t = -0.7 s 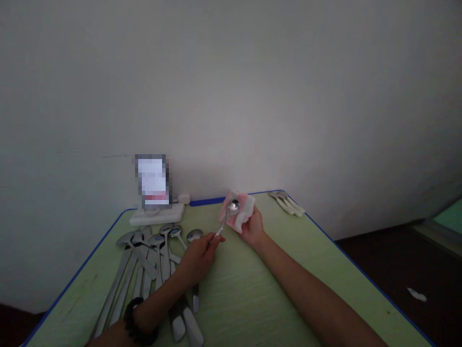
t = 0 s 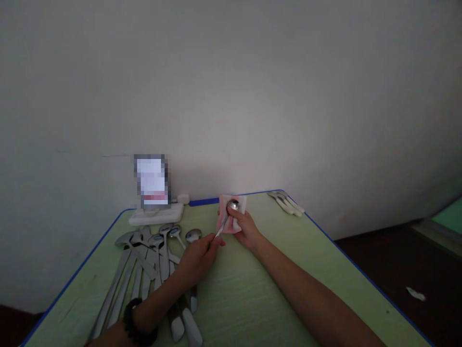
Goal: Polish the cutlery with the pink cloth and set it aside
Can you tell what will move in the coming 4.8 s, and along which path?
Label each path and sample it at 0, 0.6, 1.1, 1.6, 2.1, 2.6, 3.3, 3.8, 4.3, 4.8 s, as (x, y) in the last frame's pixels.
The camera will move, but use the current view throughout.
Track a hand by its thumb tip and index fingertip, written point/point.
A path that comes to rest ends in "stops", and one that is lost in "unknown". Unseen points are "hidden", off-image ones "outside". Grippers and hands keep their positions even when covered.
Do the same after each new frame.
round-bowled steel spoon: (226, 219) (231, 219) (226, 212) (229, 219) (224, 221) (225, 227) (231, 232) (232, 230) (228, 233) (221, 221)
left hand: (219, 236)/(223, 242) (225, 244)/(228, 253) (221, 237)/(223, 249) (223, 244)/(221, 261) (210, 230)/(212, 255) (213, 228)/(213, 231) (162, 186)/(157, 190) (218, 230)/(217, 239) (230, 255)/(227, 257) (214, 239)/(219, 227)
right hand: (228, 206)/(226, 205) (234, 201)/(231, 205) (223, 213)/(218, 216) (235, 201)/(232, 203) (232, 203)/(229, 202) (231, 202)/(230, 202) (230, 202)/(228, 202) (232, 201)/(227, 200) (228, 204)/(222, 201) (227, 207)/(227, 205)

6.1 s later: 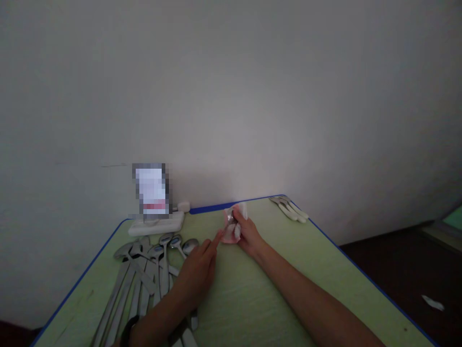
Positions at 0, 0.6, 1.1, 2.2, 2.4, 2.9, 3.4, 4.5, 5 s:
pink and white striped cloth: (234, 224) (232, 224) (228, 227) (231, 224) (230, 224) (226, 228) (230, 226) (226, 230) (226, 230)
left hand: (213, 253)/(223, 232) (213, 247)/(219, 228) (214, 245)/(217, 242) (217, 248)/(217, 261) (219, 250)/(220, 263) (217, 245)/(215, 259) (225, 261)/(226, 253) (225, 259)/(220, 265) (226, 261)/(220, 267)
right hand: (233, 208)/(231, 214) (236, 206)/(230, 212) (243, 207)/(229, 213) (234, 208)/(230, 213) (235, 208)/(232, 213) (230, 211)/(225, 217) (233, 209)/(230, 215) (226, 213)/(225, 218) (225, 215)/(225, 221)

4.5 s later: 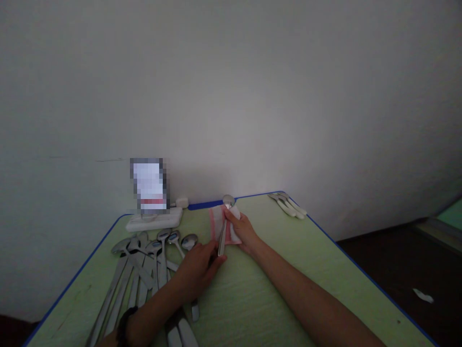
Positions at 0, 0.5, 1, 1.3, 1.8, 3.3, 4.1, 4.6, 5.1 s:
round-bowled steel spoon: (224, 225) (224, 226) (224, 227) (224, 226) (224, 226) (225, 219) (213, 210) (216, 212) (223, 220)
pink and white striped cloth: (224, 226) (224, 226) (223, 227) (224, 227) (224, 226) (225, 220) (225, 220) (229, 217) (224, 223)
left hand: (223, 254)/(218, 260) (224, 256)/(218, 262) (224, 256)/(218, 263) (225, 257)/(219, 263) (225, 256)/(219, 263) (213, 238)/(212, 257) (197, 226)/(202, 239) (210, 238)/(210, 255) (215, 247)/(212, 261)
right hand: (225, 209)/(224, 214) (223, 211)/(223, 217) (223, 211)/(223, 217) (223, 211)/(223, 217) (223, 211)/(224, 217) (232, 204)/(223, 211) (233, 204)/(225, 206) (236, 205)/(229, 205) (231, 204)/(224, 209)

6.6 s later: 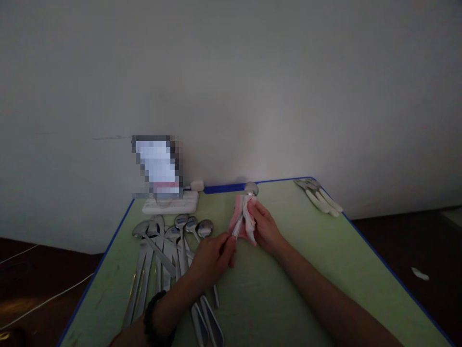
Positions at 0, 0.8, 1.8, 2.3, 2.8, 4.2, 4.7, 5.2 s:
pink and white striped cloth: (243, 219) (244, 221) (246, 225) (244, 225) (245, 227) (245, 226) (246, 225) (246, 231)
left hand: (234, 239)/(235, 257) (235, 237)/(234, 257) (239, 241)/(237, 260) (241, 245)/(239, 259) (243, 245)/(238, 259) (241, 250)/(236, 257) (239, 246)/(235, 259) (239, 245)/(239, 255)
right hand: (248, 204)/(244, 205) (247, 205)/(242, 206) (249, 208)/(244, 213) (245, 208)/(240, 214) (249, 206)/(242, 213) (250, 208)/(244, 210) (254, 204)/(248, 210) (249, 213)/(245, 213)

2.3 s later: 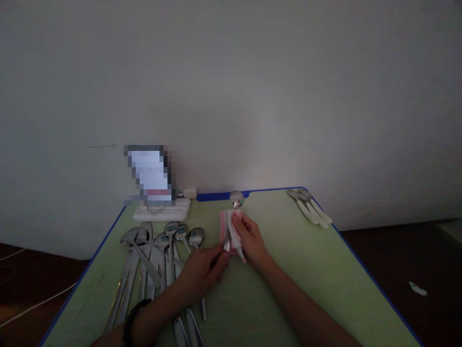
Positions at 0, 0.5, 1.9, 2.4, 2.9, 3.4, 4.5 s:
pink and white striped cloth: (232, 233) (233, 236) (232, 235) (234, 234) (233, 240) (233, 239) (228, 248)
right hand: (233, 217)/(229, 222) (237, 215)/(232, 221) (238, 217)/(234, 219) (243, 213)/(237, 218) (237, 221)/(234, 221) (240, 218)/(235, 219) (225, 236)/(225, 236)

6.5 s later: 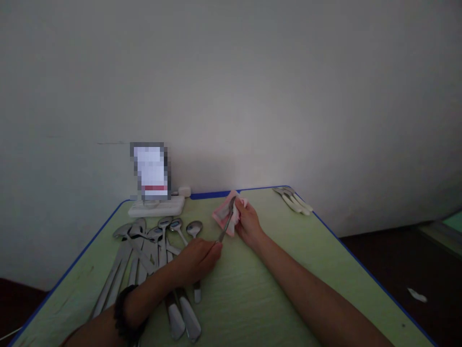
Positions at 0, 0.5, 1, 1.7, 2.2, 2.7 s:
round-bowled steel spoon: (229, 219) (228, 221) (223, 209) (226, 208) (244, 194) (269, 201)
pink and white striped cloth: (228, 213) (231, 216) (226, 217) (219, 231) (226, 229) (228, 231)
left hand: (222, 246)/(211, 264) (222, 248)/(210, 266) (214, 229)/(210, 252) (219, 229)/(216, 252) (221, 241)/(222, 246) (221, 243)/(225, 242)
right hand: (235, 198)/(235, 201) (232, 199)/(227, 201) (231, 200)/(229, 197) (226, 205)/(222, 211) (239, 193)/(237, 199) (276, 204)/(273, 202)

